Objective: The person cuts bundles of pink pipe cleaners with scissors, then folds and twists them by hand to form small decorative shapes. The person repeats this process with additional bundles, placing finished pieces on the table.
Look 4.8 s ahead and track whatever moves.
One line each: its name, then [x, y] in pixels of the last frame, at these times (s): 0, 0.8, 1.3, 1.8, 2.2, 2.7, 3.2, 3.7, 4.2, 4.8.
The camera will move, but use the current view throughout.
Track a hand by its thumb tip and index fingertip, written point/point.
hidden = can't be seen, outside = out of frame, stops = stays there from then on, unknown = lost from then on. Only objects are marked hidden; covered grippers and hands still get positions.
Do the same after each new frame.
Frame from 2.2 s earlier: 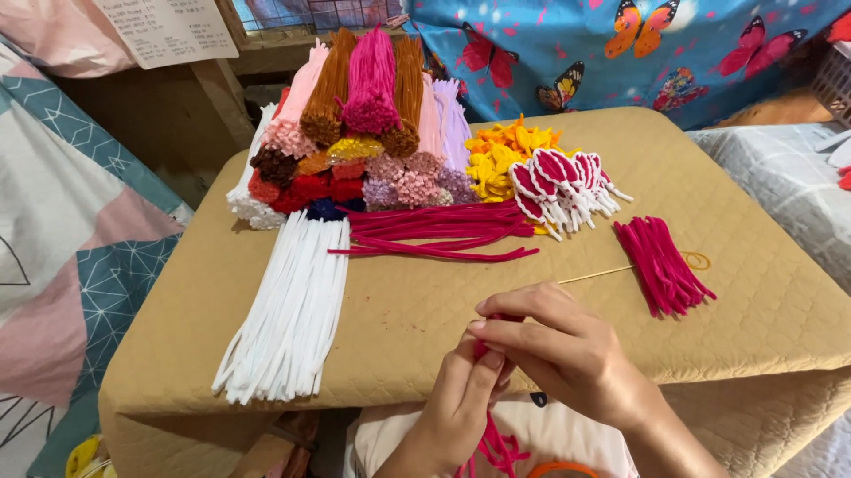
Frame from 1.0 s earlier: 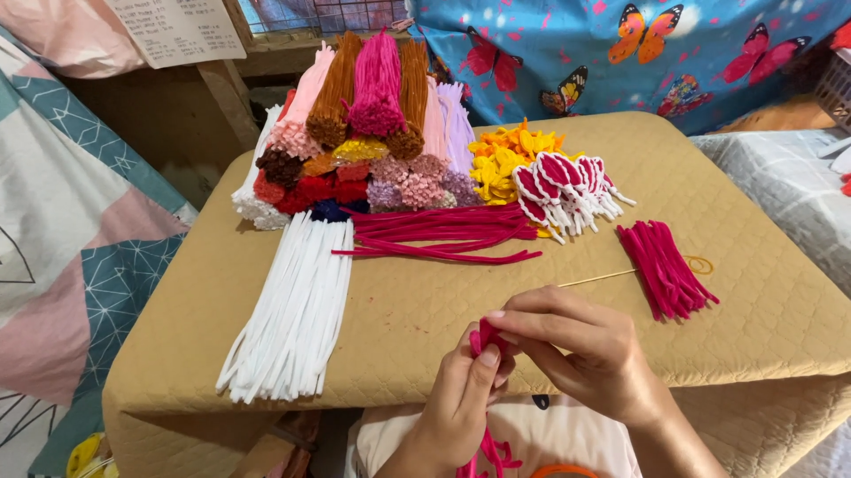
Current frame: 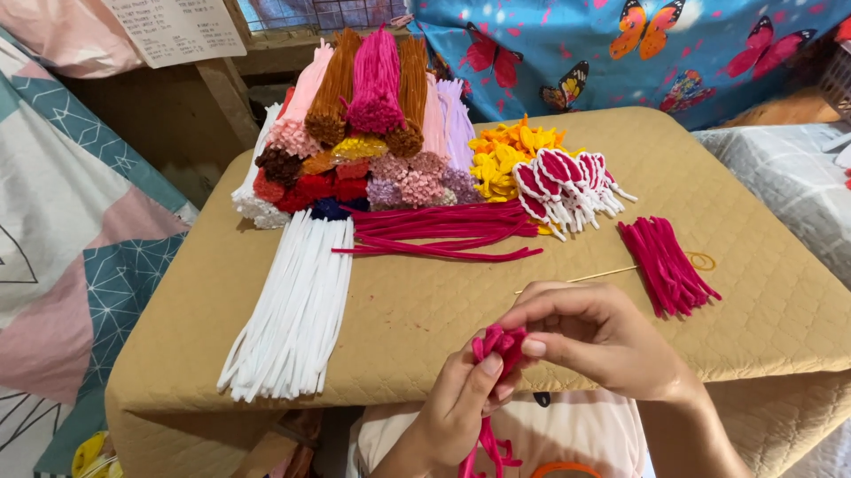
bundle of pink pipe cleaners: [487, 418] [482, 406] [486, 399] [490, 401] [483, 395] [486, 397] [487, 395] [487, 399] [485, 388] [469, 362]
left hand: [497, 355]/[532, 366] [481, 332]/[506, 341] [489, 325]/[527, 352] [492, 335]/[522, 358] [480, 321]/[520, 316] [493, 329]/[531, 362] [497, 328]/[506, 364] [499, 337]/[520, 381] [489, 318]/[502, 342] [400, 300]/[422, 311]
right hand: [525, 343]/[499, 329] [491, 320]/[485, 308] [495, 315]/[492, 314] [496, 322]/[486, 317] [500, 308]/[499, 312] [499, 312]/[489, 315] [495, 315]/[482, 317] [486, 323]/[475, 325] [501, 322]/[484, 254] [480, 393]/[497, 390]

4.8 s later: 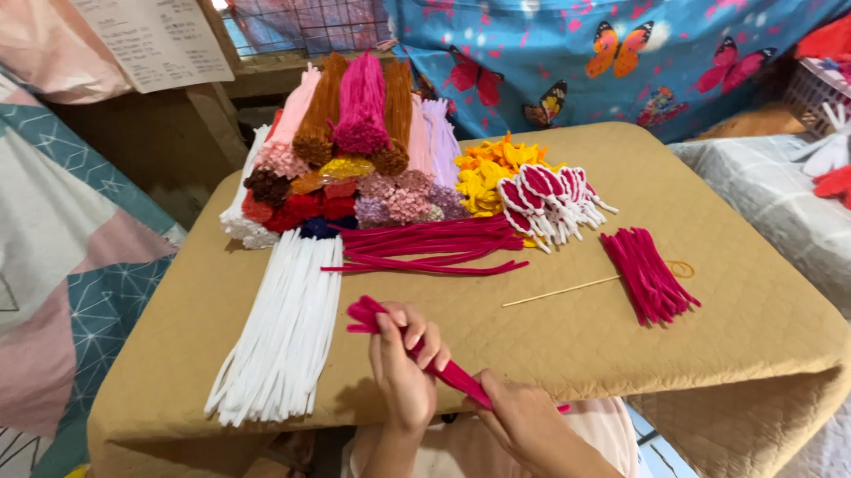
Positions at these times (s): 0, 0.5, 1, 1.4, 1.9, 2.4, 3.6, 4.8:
bundle of pink pipe cleaners: [455, 376] [433, 392] [438, 384] [442, 383] [469, 385] [460, 370] [442, 370] [464, 354]
single short pink pipe cleaner: hidden hidden hidden hidden [492, 334] [448, 332] hidden hidden
left hand: [384, 317]/[407, 327] [393, 315]/[417, 330] [395, 330]/[423, 326] [403, 316]/[437, 323] [429, 316]/[453, 315] [430, 325]/[456, 321] [379, 310]/[399, 317] [316, 339]/[296, 291]
right hand: [468, 407]/[485, 403] [629, 275]/[635, 288] [644, 272]/[649, 282] [645, 260]/[646, 273] [510, 367]/[504, 349] [466, 366]/[462, 348] [451, 383]/[453, 404] [474, 366]/[483, 386]

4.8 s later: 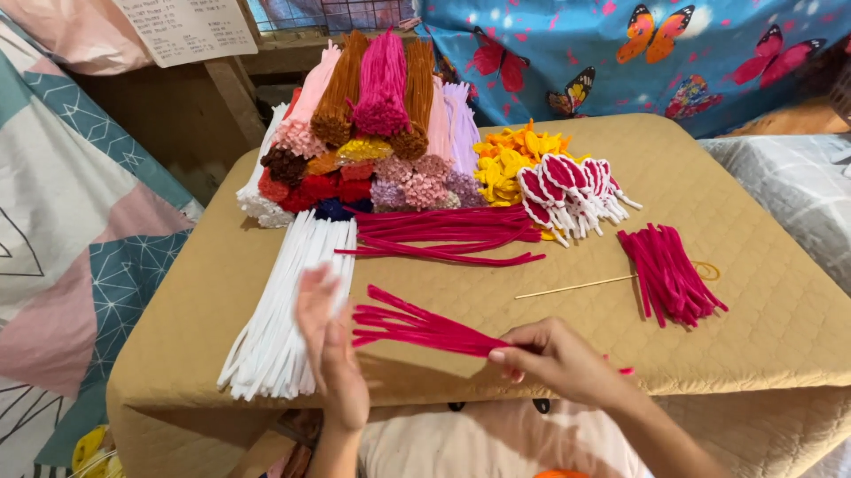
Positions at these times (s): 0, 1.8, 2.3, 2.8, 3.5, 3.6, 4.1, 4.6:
bundle of pink pipe cleaners: [479, 345] [455, 322] [455, 292] [479, 314] [469, 301] [466, 300] [471, 310] [468, 318]
orange-handled scissors: [561, 474] hidden [524, 416] [509, 368] [511, 360] [508, 355] [512, 360] [507, 362]
left hand: [332, 322]/[313, 272] [444, 324]/[449, 355] [445, 308]/[456, 335] [473, 320]/[453, 346] [467, 310]/[481, 327] [466, 311]/[477, 329] [470, 317]/[483, 337] [469, 323]/[483, 345]

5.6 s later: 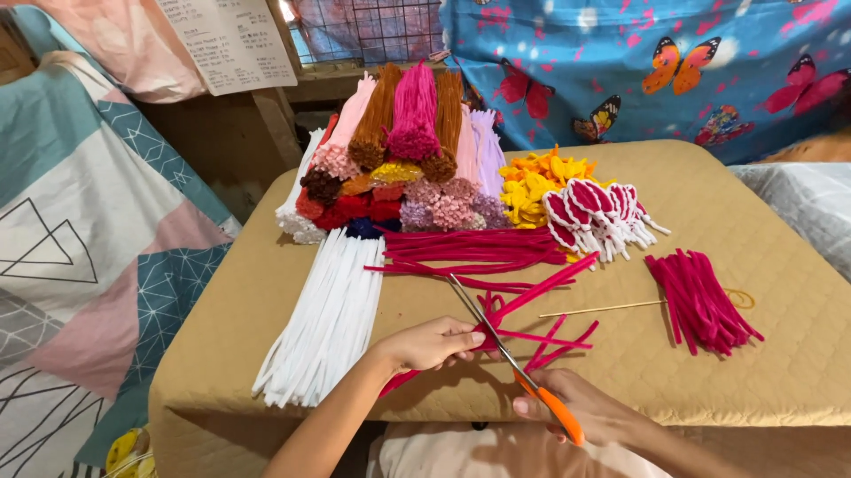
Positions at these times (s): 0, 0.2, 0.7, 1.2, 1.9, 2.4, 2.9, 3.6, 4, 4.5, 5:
bundle of pink pipe cleaners: [472, 341] [470, 341] [459, 347] [441, 352] [377, 344] [486, 330] [516, 349] [653, 306] [674, 282] hidden hidden
orange-handled scissors: [521, 372] [520, 371] [518, 374] [514, 376] [557, 415] hidden hidden hidden hidden hidden hidden
thin wooden skewer: [601, 309] [601, 309] [601, 309] [601, 309] [601, 309] [601, 309] [601, 309] [601, 309] [603, 299] [590, 273] [549, 287]
left hand: [483, 337]/[491, 356] [481, 336]/[492, 356] [479, 340]/[488, 361] [478, 346]/[479, 367] [415, 305]/[422, 315] [503, 302]/[487, 298] [529, 335]/[520, 320] [629, 321]/[620, 299] [628, 352]/[598, 310] [600, 338]/[557, 297] [428, 266]/[429, 257]
right hand: [510, 407]/[543, 412] [507, 406]/[537, 411] [508, 411]/[541, 414] [506, 410]/[531, 423] [582, 449]/[580, 442] unknown

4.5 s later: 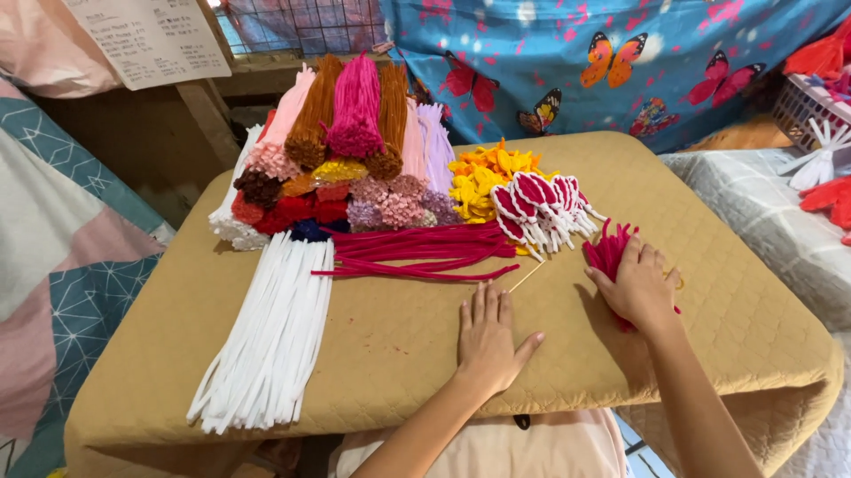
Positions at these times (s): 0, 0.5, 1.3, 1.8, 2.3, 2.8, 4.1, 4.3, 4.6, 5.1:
bundle of pink pipe cleaners: hidden [421, 266] [409, 261] [466, 215] [418, 323] [428, 358] [444, 384] [446, 385] [459, 390] [466, 398]
thin wooden skewer: [519, 283] [489, 302] stops
left hand: [544, 335]/[504, 296] [371, 273]/[372, 264] [350, 277]/[338, 264] [410, 274]/[421, 247] [409, 283]/[431, 283] [443, 346]/[468, 350] [455, 376]/[476, 387] [458, 381]/[483, 379] [468, 396]/[493, 395] [475, 412]/[492, 412]
right hand: [591, 269]/[634, 239] [431, 288]/[429, 266] [443, 270]/[447, 254] [469, 251]/[460, 254] [446, 444]/[444, 467] [494, 381]/[477, 351] [462, 358]/[454, 359] [472, 349]/[464, 349] [491, 324]/[488, 323] [483, 339]/[477, 343]

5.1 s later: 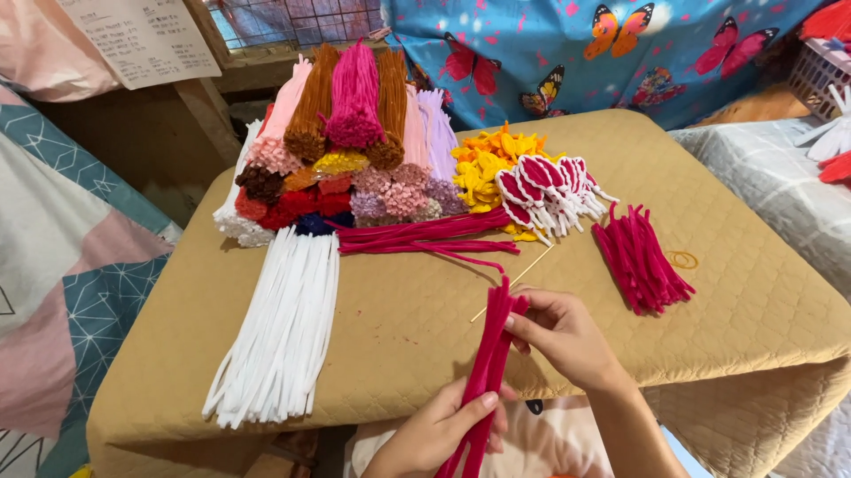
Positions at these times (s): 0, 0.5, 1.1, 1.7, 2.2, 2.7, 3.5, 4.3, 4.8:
bundle of pink pipe cleaners: [487, 378] [467, 380] [463, 381] [465, 381] [466, 380] [480, 385] [485, 391] [474, 400] [465, 402]
left hand: [496, 392]/[513, 392] [479, 352]/[500, 361] [479, 352]/[497, 356] [476, 349]/[500, 362] [479, 355]/[500, 372] [486, 388]/[520, 390] [496, 388]/[513, 383] [475, 353]/[502, 352] [478, 353]/[481, 376]
right hand: [502, 319]/[496, 324] [493, 326]/[486, 302] [487, 335]/[481, 297] [483, 331]/[475, 327] [484, 330]/[477, 331] [503, 311]/[496, 314] [491, 326]/[491, 331] [487, 330]/[478, 315] [492, 336]/[482, 309]

